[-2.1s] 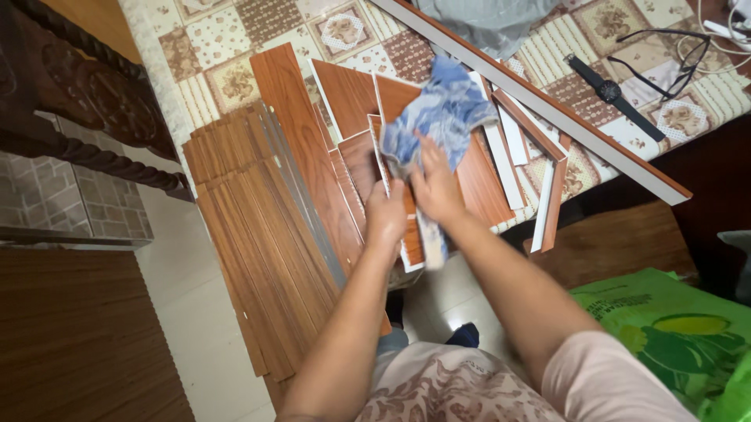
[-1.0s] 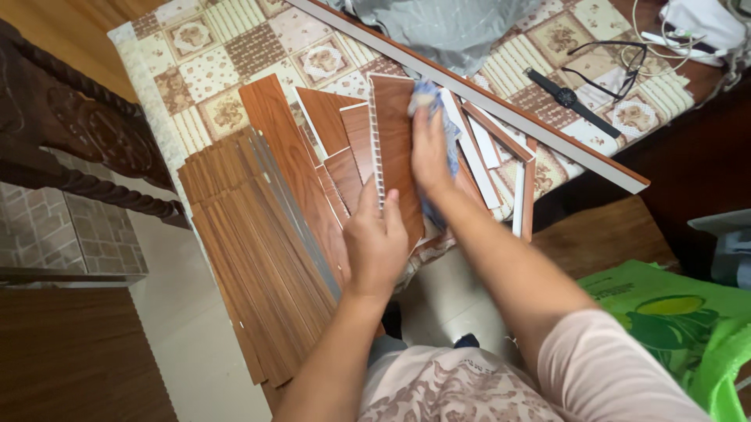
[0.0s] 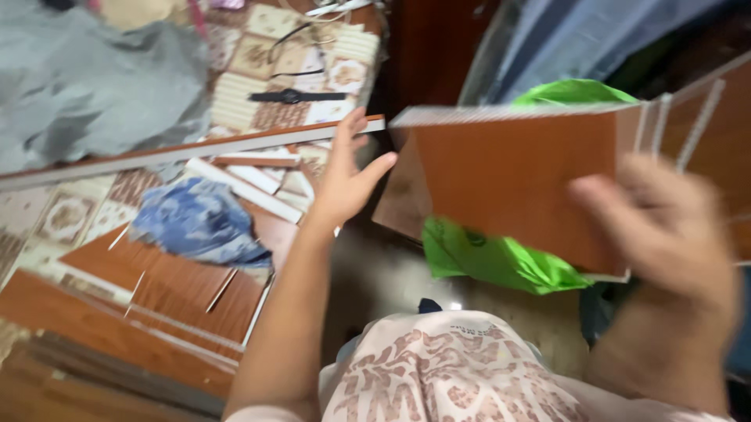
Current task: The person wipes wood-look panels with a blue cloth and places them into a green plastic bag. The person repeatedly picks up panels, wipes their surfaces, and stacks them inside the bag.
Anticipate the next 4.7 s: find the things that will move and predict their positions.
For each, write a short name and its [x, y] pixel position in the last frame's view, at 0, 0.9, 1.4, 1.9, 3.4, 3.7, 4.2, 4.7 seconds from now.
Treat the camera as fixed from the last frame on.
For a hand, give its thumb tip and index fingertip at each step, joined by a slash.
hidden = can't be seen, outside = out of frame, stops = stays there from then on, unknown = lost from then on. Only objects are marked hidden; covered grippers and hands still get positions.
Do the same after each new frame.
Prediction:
blue patterned cloth: [197, 220] [197, 220] [197, 220] [197, 220] [192, 201] [214, 253] [193, 218] [208, 209]
small wood-look panel: [516, 188] [554, 178] [513, 159] hidden hidden hidden hidden hidden
small wood-look panel: [185, 287] [185, 287] [185, 287] [185, 287] [192, 235] [185, 232] [205, 251] [179, 250]
green plastic bag: [505, 252] [535, 173] [543, 165] [552, 153] [84, 348] stops
left hand: [397, 162]/[363, 111] [472, 181]/[458, 138] [472, 183]/[460, 142] [474, 186]/[453, 145] [232, 271]/[225, 272] [247, 281]/[247, 281] [250, 281]/[247, 280] [219, 285]/[220, 292]
right hand: [585, 196]/[579, 189] [579, 165]/[599, 159] [511, 153]/[526, 148] [478, 154]/[486, 146] [209, 204]/[196, 192] [213, 287]/[193, 270] [183, 252]/[169, 228] [189, 224]/[188, 203]

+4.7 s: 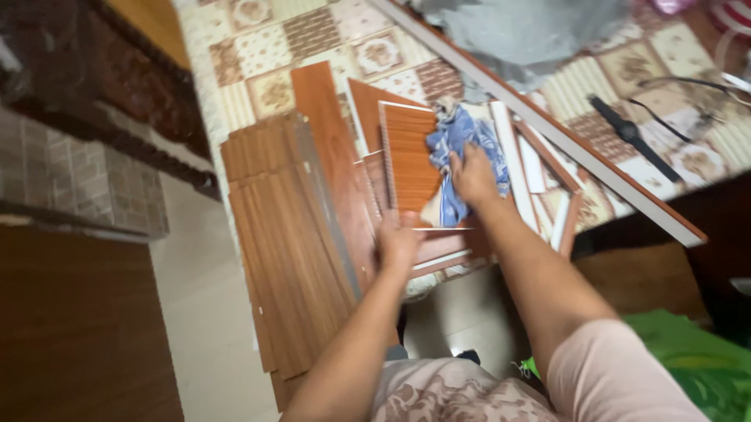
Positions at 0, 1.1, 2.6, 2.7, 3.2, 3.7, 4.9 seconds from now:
blue patterned cloth: [467, 158] [474, 181] [474, 181] [474, 181] [474, 181] [474, 181] [478, 148]
small wood-look panel: [417, 164] outside outside hidden hidden hidden hidden
rectangular wood-look panel: [379, 188] [379, 188] [379, 188] [379, 188] [379, 188] [379, 188] [427, 194]
green plastic bag: [681, 363] [681, 363] [731, 411] [730, 407] [713, 409] [634, 373] [634, 373]
left hand: [410, 214]/[400, 216] [694, 305]/[683, 253] [745, 412]/outside [745, 415]/outside outside/[728, 353] [499, 252]/[443, 228] [475, 253]/[430, 220]
right hand: [444, 155]/[457, 137] outside [749, 411]/outside [716, 380]/outside outside [563, 236]/[591, 210] [500, 159]/[498, 148]

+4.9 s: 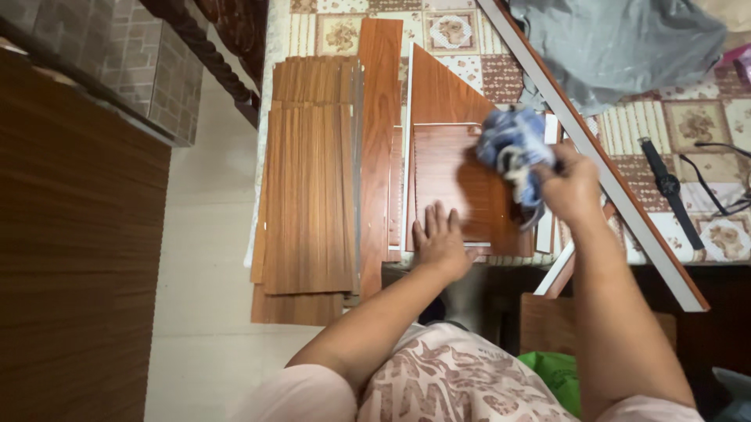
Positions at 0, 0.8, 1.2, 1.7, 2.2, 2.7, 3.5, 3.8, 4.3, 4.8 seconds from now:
blue patterned cloth: [516, 152] [479, 195] [459, 133] [516, 154] [494, 172] stops
rectangular wood-look panel: [452, 182] [454, 191] [461, 205] [457, 179] [522, 156] outside outside outside outside hidden
green plastic bag: [552, 377] [552, 377] [552, 377] [552, 377] [552, 377] [552, 377] outside outside outside outside
left hand: [477, 250]/[446, 207] [448, 231]/[446, 212] [449, 228]/[440, 217] [442, 218]/[432, 208] [478, 207]/[474, 194] [581, 371]/[589, 320] outside outside outside outside
right hand: [533, 169]/[534, 159] [459, 217]/[460, 193] [436, 161]/[437, 140] [495, 174]/[511, 159] [530, 213]/[550, 191] outside outside outside outside outside

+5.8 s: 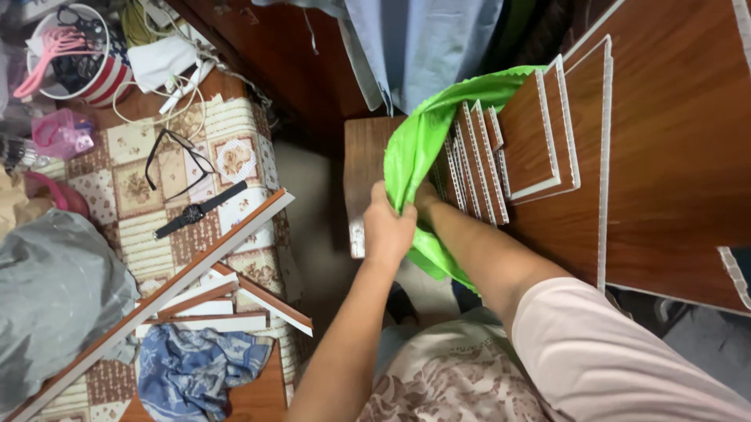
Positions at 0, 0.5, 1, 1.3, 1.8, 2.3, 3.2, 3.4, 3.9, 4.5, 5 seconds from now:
green plastic bag: [422, 170] [421, 173] [419, 176] [418, 176] [429, 190] [424, 185] [424, 182] [425, 180] [424, 172] [423, 214] [423, 214]
left hand: [408, 205]/[391, 185] [414, 225]/[375, 190] [412, 231]/[389, 209] [403, 221]/[381, 193] [416, 216]/[372, 184] [417, 229]/[381, 204] [414, 242]/[379, 206] [417, 234]/[378, 203] [406, 214]/[360, 189] [415, 231]/[333, 221] [306, 417]/outside
right hand: [386, 187]/[386, 180] [392, 188]/[387, 189] [399, 163]/[390, 166] [430, 135]/[421, 140] [454, 146]/[453, 113] [439, 176]/[428, 168] [407, 180]/[398, 184] [404, 182]/[394, 188] [408, 165]/[401, 161] [390, 209]/[376, 170] [268, 379]/[243, 360]

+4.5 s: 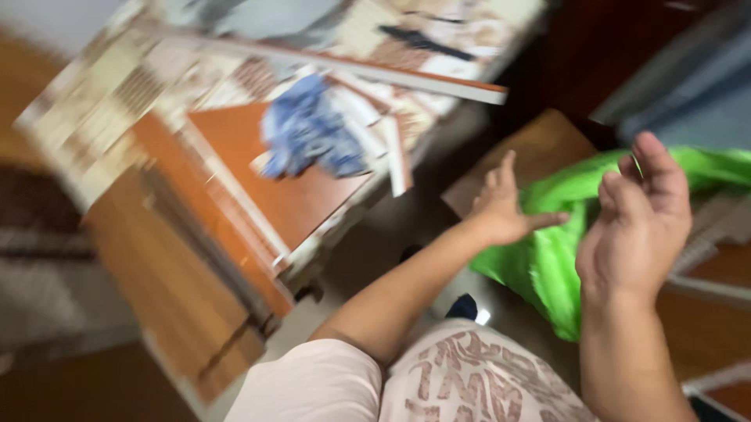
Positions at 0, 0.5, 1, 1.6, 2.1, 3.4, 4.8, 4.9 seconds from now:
blue patterned cloth: [310, 131] [310, 131] [292, 123] [317, 118] [322, 109] [241, 103] [164, 144] [172, 173]
large angle-cut wood-look panel: [272, 182] [272, 182] [272, 182] [287, 160] [297, 147] [298, 148] [244, 58] [201, 59]
left hand: [559, 224]/[502, 152] [345, 237]/[304, 205] [305, 268]/[282, 235] [341, 207]/[297, 220] [328, 202]/[294, 219] [315, 202]/[293, 206] [236, 151]/[233, 152] [211, 149]/[208, 160]
right hand: [610, 177]/[642, 139] [368, 184]/[367, 155] [271, 173]/[290, 110] [301, 159]/[296, 119] [311, 146]/[303, 111] [234, 135]/[215, 121] [281, 80]/[256, 86] [271, 102]/[245, 111]

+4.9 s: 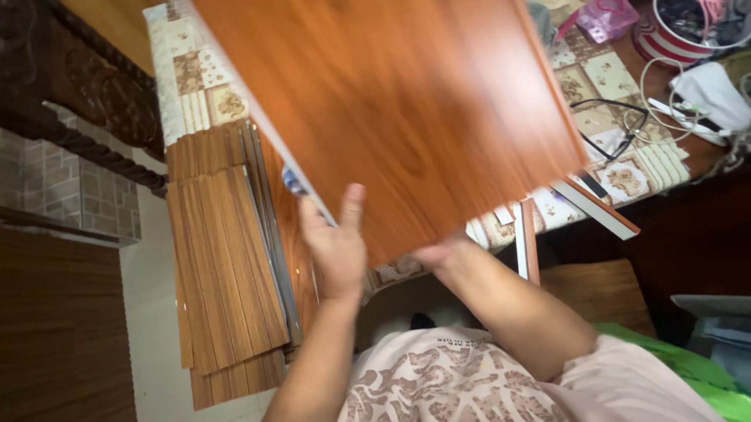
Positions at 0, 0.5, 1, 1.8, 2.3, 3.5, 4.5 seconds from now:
blue patterned cloth: [293, 179] [426, 186] stops
large angle-cut wood-look panel: [393, 105] [266, 80] [358, 153] [662, 376] outside outside outside
left hand: [355, 190]/[342, 194] [227, 184]/[235, 182] [288, 269]/[294, 257] [472, 285]/[493, 280] [649, 307]/[667, 279] outside outside
right hand: [427, 170]/[398, 165] [472, 151]/[455, 138] [451, 299]/[463, 270] outside outside outside outside

